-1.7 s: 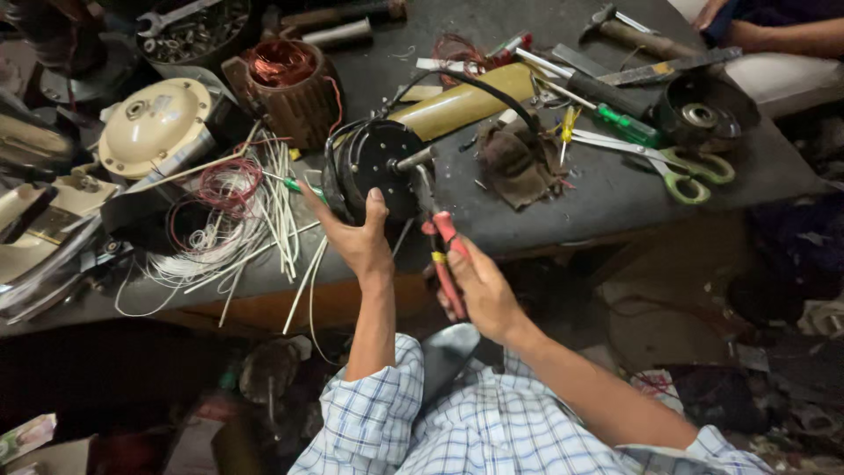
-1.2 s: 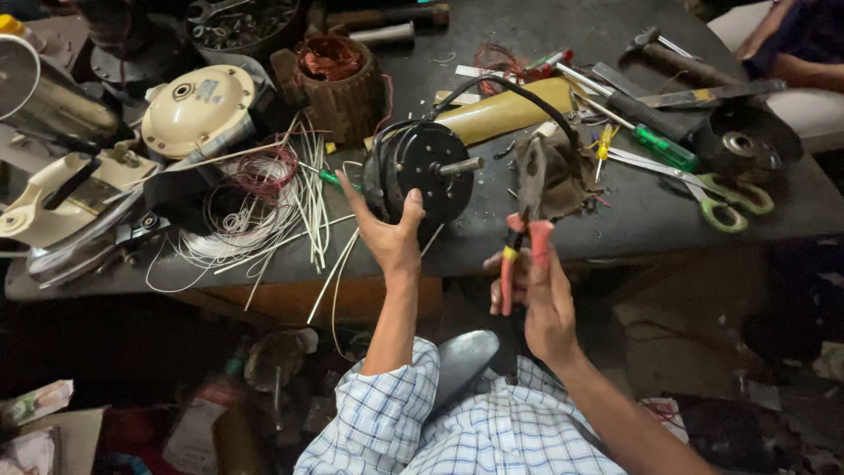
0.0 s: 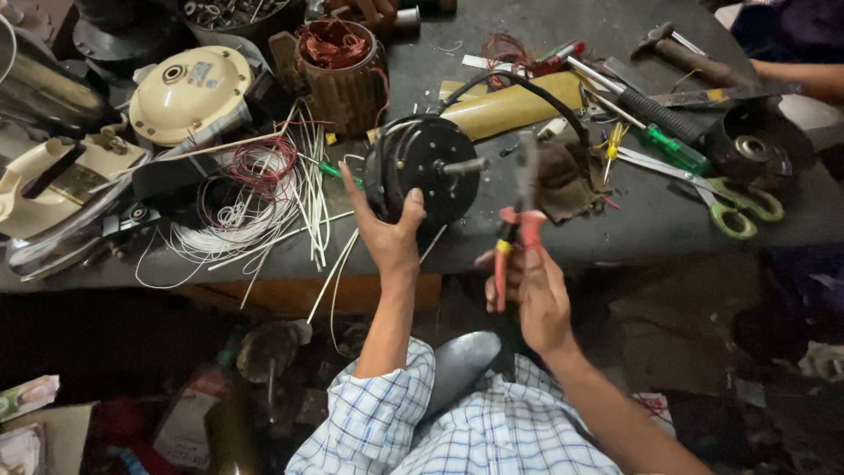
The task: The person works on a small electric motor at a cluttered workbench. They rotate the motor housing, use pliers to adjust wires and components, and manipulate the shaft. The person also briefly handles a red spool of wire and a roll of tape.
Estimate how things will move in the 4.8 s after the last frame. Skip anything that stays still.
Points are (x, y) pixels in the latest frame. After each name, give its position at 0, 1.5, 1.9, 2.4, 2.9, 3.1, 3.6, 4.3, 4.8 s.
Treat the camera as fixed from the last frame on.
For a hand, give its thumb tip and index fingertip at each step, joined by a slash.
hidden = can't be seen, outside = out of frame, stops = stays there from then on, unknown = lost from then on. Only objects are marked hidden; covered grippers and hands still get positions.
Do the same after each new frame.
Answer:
black electric motor: (422, 173) (465, 209) (469, 209) (468, 197) (463, 193) (463, 193) (447, 202) (451, 193) (465, 207)
red-handled pliers: (520, 224) (549, 189) (549, 189) (549, 189) (549, 189) (549, 189) (549, 189) (538, 202) (565, 171)
left hand: (416, 196)/(347, 165) (492, 249)/(393, 188) (489, 246)/(396, 188) (491, 247)/(397, 189) (498, 254)/(391, 182) (507, 241)/(386, 183) (470, 257)/(362, 186) (500, 220)/(371, 168) (491, 251)/(388, 193)
right hand: (531, 256)/(494, 236) (518, 245)/(518, 226) (524, 236)/(514, 241) (562, 162)/(557, 127) (525, 200)/(477, 148) (519, 194)/(492, 161) (544, 305)/(527, 276) (559, 240)/(559, 192) (588, 213)/(594, 154)

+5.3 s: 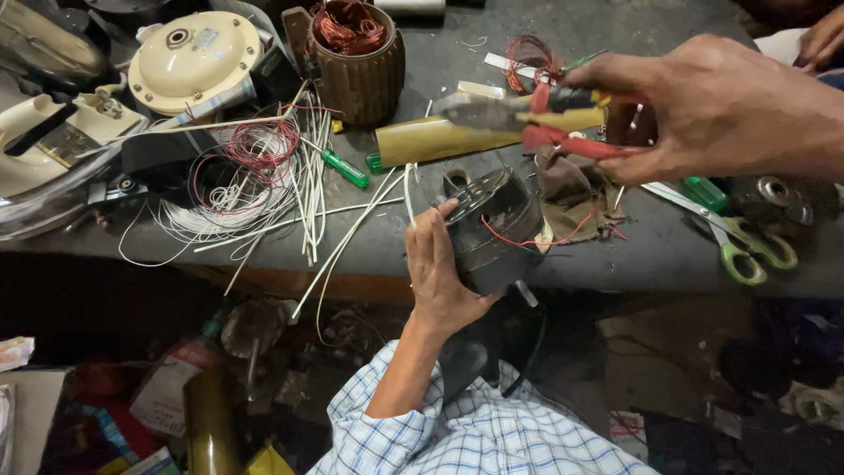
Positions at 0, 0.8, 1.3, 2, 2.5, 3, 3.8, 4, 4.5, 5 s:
black electric motor: (494, 231) (502, 246) (513, 243) (476, 213) (472, 210) stops
red-handled pliers: (547, 119) (572, 192) (650, 141) (623, 301) (624, 243) stops
left hand: (508, 266)/(432, 208) (511, 279)/(463, 212) (523, 279)/(482, 216) (489, 250)/(402, 170) (501, 247)/(400, 185) (498, 251)/(403, 194) (496, 252)/(397, 190) (496, 251)/(398, 191) (494, 247)/(394, 184) (496, 249)/(394, 183)
right hand: (606, 177)/(582, 105) (641, 218)/(598, 148) (669, 220)/(671, 124) (618, 349)/(605, 324) (525, 280)/(540, 241) (539, 235)/(529, 256) (527, 267)/(539, 244) (525, 263)/(531, 245) (524, 261)/(529, 241) (519, 256)/(518, 250)

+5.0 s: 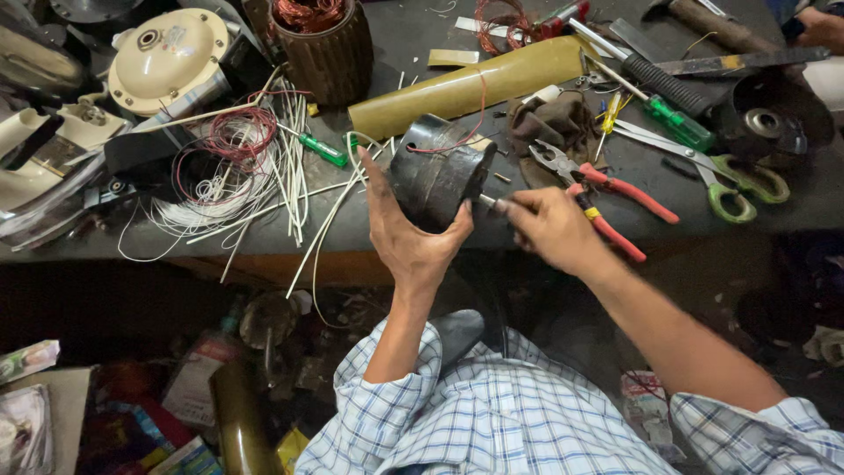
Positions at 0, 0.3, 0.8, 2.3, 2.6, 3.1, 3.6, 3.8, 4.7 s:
black electric motor: (442, 172) (441, 169) (440, 172) (440, 173) (438, 173) (420, 174) (421, 168) (429, 178) (414, 149)
left hand: (467, 206)/(355, 149) (467, 203)/(354, 146) (469, 204)/(354, 150) (474, 206)/(346, 160) (468, 206)/(347, 155) (389, 213)/(353, 89) (374, 180)/(340, 105) (379, 185)/(335, 114) (438, 201)/(340, 92)
right hand: (498, 216)/(499, 212) (502, 205)/(512, 199) (503, 194)/(504, 222) (503, 220)/(504, 198) (508, 191)/(506, 225) (474, 234)/(497, 154) (438, 231)/(481, 122) (442, 244)/(487, 148) (468, 179)/(471, 166)

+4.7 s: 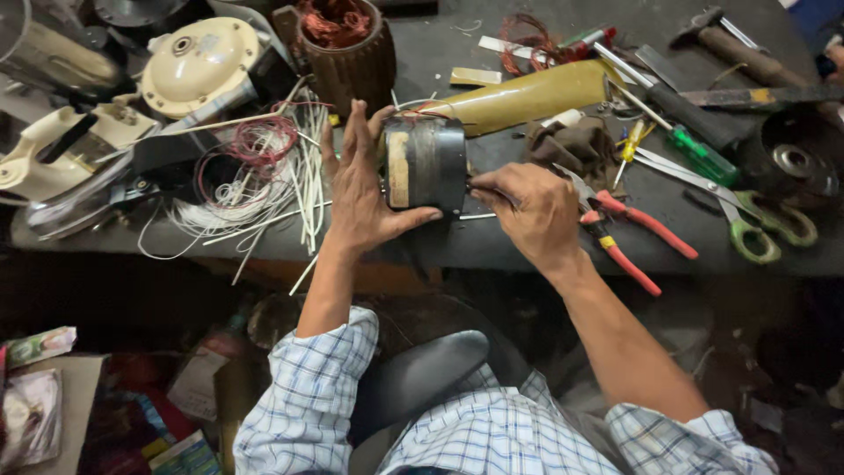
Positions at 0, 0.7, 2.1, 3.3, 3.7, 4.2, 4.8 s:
black electric motor: (425, 164) (427, 165) (426, 154) (422, 151) (426, 150) (435, 152) (430, 134)
left hand: (446, 216)/(354, 104) (441, 212)/(365, 136) (457, 190)/(383, 126) (455, 191)/(383, 125) (460, 187)/(385, 123) (465, 184)/(394, 119) (453, 165)/(379, 79)
right hand: (477, 196)/(482, 184) (485, 189)/(487, 195) (580, 106)/(574, 81) (597, 123)/(602, 106) (596, 125)/(598, 109) (601, 117)/(612, 107) (604, 154)/(604, 145)

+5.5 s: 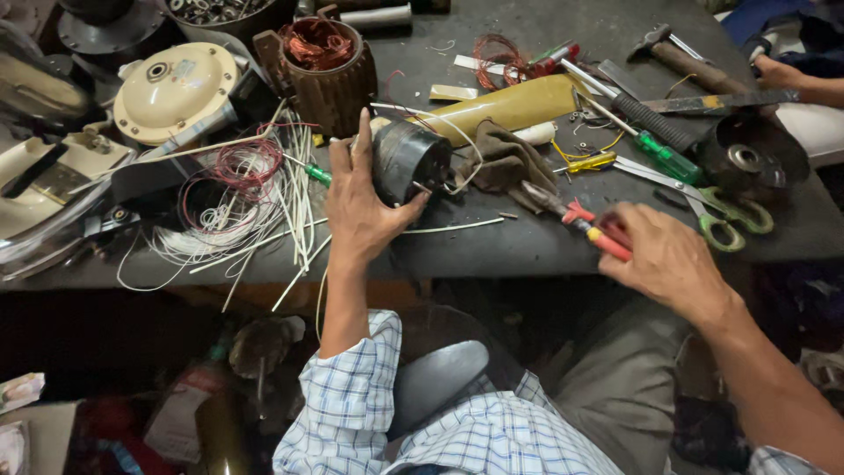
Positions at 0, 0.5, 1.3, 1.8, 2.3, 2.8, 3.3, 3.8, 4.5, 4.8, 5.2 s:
black electric motor: (410, 162) (411, 165) (411, 158) (407, 154) (408, 165) (405, 170) (403, 173) (393, 168) (434, 183) (443, 183) (487, 208)
red-handled pliers: (583, 220) (555, 248) (503, 215) (488, 198) (562, 197) (589, 193) stops
small white plastic bottle: (535, 133) (535, 133) (535, 133) (535, 133) (535, 133) (535, 133) (511, 159) (531, 165) stops
large green-handled screwdriver: (659, 153) (659, 153) (659, 153) (659, 153) (659, 153) (659, 153) (659, 153) (615, 123) (639, 151) stops
left hand: (427, 199)/(357, 109) (429, 206)/(361, 108) (420, 199)/(387, 107) (418, 199)/(385, 106) (423, 205)/(383, 119) (428, 208)/(369, 134) (421, 207)/(363, 136) (414, 206)/(359, 139) (443, 225)/(414, 150) (456, 232)/(462, 180) (510, 255)/(550, 225)
right hand: (605, 258)/(614, 219) (587, 295)/(559, 268) (529, 240)/(516, 218) (527, 230)/(510, 215) (585, 221)/(575, 202) (566, 147)/(569, 119) (522, 168)/(533, 141) (621, 139)/(618, 131) (637, 115)/(646, 119) (616, 119)/(628, 111) (635, 64)/(642, 61)

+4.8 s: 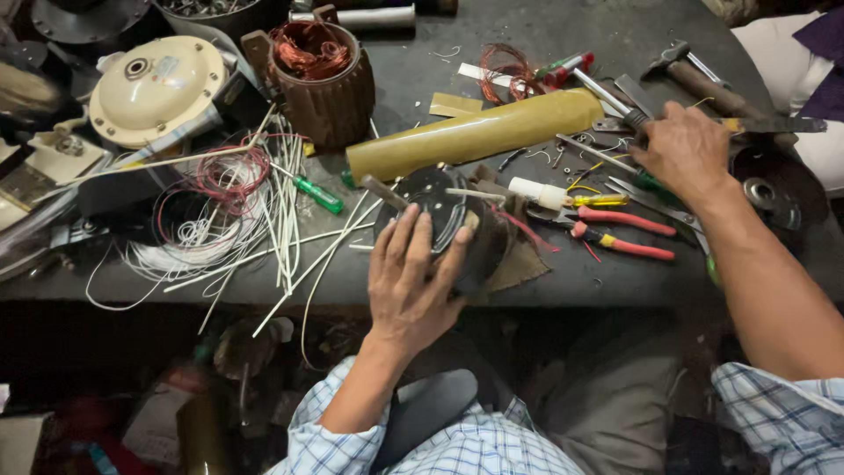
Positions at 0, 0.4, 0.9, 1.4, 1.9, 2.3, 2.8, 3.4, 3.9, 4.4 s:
black electric motor: (446, 227) (493, 255) (487, 265) (484, 272) (484, 275) (486, 270) (484, 265) (517, 207) (503, 157) (500, 148)
left hand: (456, 278)/(468, 230) (515, 309)/(563, 285) (509, 303)/(468, 280) (508, 329)/(400, 259) (511, 332)/(408, 263) (507, 326)/(410, 255) (504, 321)/(408, 247) (544, 234)/(453, 115) (505, 207)/(448, 78) (503, 179)/(430, 75)
right hand: (638, 152)/(652, 145) (668, 99)/(675, 95) (640, 176)/(635, 152) (563, 316)/(575, 291) (489, 331)/(476, 306) (459, 336)/(439, 309) (458, 325)/(431, 291) (498, 126)/(488, 91) (478, 82)/(474, 75) (472, 84)/(471, 89)

